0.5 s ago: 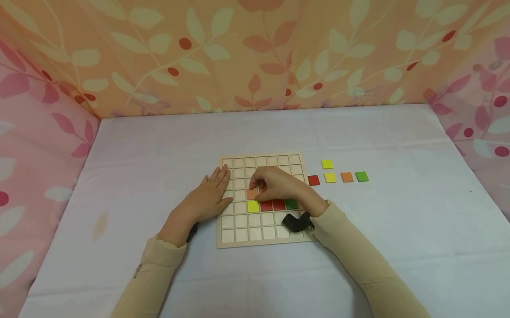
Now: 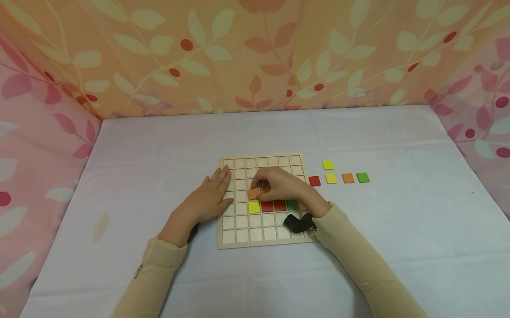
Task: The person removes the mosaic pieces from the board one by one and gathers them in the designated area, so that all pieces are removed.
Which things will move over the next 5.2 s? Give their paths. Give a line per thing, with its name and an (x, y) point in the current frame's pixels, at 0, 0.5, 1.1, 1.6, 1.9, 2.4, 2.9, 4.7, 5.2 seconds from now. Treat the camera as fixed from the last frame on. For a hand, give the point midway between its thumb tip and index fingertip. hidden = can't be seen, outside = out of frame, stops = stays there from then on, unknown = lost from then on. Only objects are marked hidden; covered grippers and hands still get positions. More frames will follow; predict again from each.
orange square tile: (253, 193) (257, 186) (266, 188) (278, 188) (281, 189) (291, 192) (303, 194) (318, 196) (318, 196)
right hand: (254, 194) (258, 187) (269, 189) (280, 190) (283, 191) (294, 192) (305, 195) (320, 198) (321, 196)

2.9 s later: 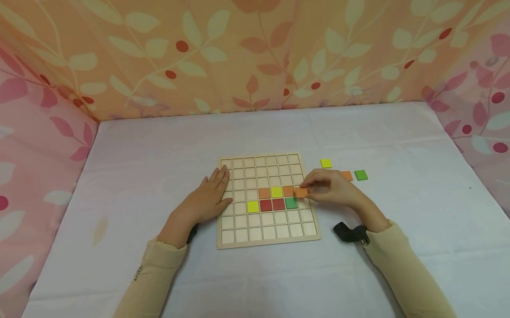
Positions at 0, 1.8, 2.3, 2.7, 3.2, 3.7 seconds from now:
orange square tile: (301, 193) (317, 194) stops
right hand: (304, 194) (319, 197) (319, 195) (320, 194) (320, 193) (317, 188)

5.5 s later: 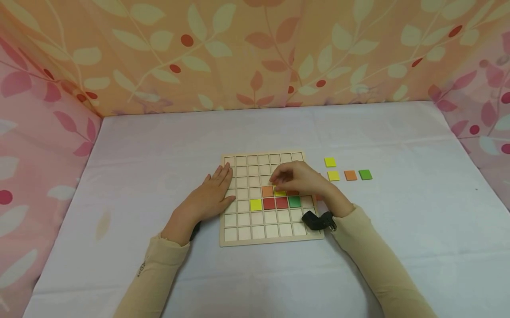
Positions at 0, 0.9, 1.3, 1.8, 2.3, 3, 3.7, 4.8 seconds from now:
orange square tile: (267, 192) (267, 192) (268, 191) (267, 192) (270, 192) (278, 193) (293, 194) (308, 195)
right hand: (272, 188) (268, 192) (268, 193) (268, 191) (270, 189) (280, 189) (295, 191) (310, 191)

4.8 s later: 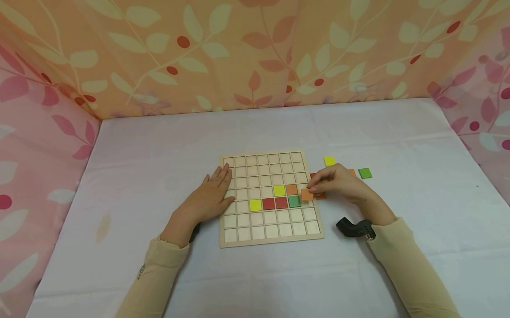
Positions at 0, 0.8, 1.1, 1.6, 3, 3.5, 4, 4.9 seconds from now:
orange square tile: (307, 194) (318, 195) (322, 195) (331, 193) (338, 191) stops
right hand: (309, 191) (321, 191) (324, 192) (332, 190) (339, 186) stops

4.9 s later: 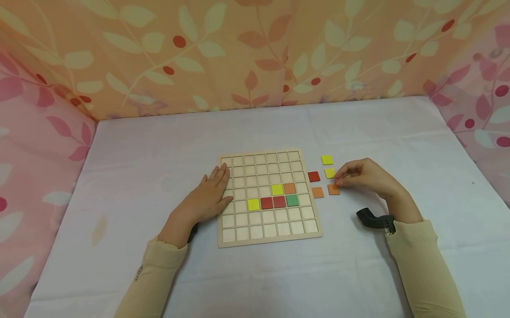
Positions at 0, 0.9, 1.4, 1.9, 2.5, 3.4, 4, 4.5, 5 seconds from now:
right hand: (335, 183) (306, 184) (288, 186) (282, 184) (278, 188) (278, 190) (278, 190) (278, 190) (279, 185)

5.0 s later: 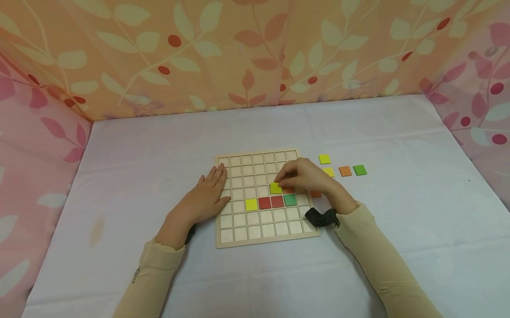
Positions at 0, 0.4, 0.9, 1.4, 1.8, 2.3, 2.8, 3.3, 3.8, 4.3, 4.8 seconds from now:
yellow square tile: (276, 188) (277, 186) (278, 187) (291, 188) (296, 191) (302, 191) (308, 190) (318, 190) (323, 188) (329, 186) (335, 186)
right hand: (277, 185) (278, 182) (279, 183) (291, 185) (297, 187) (303, 188) (310, 186) (320, 187) (326, 185) (331, 183) (337, 181)

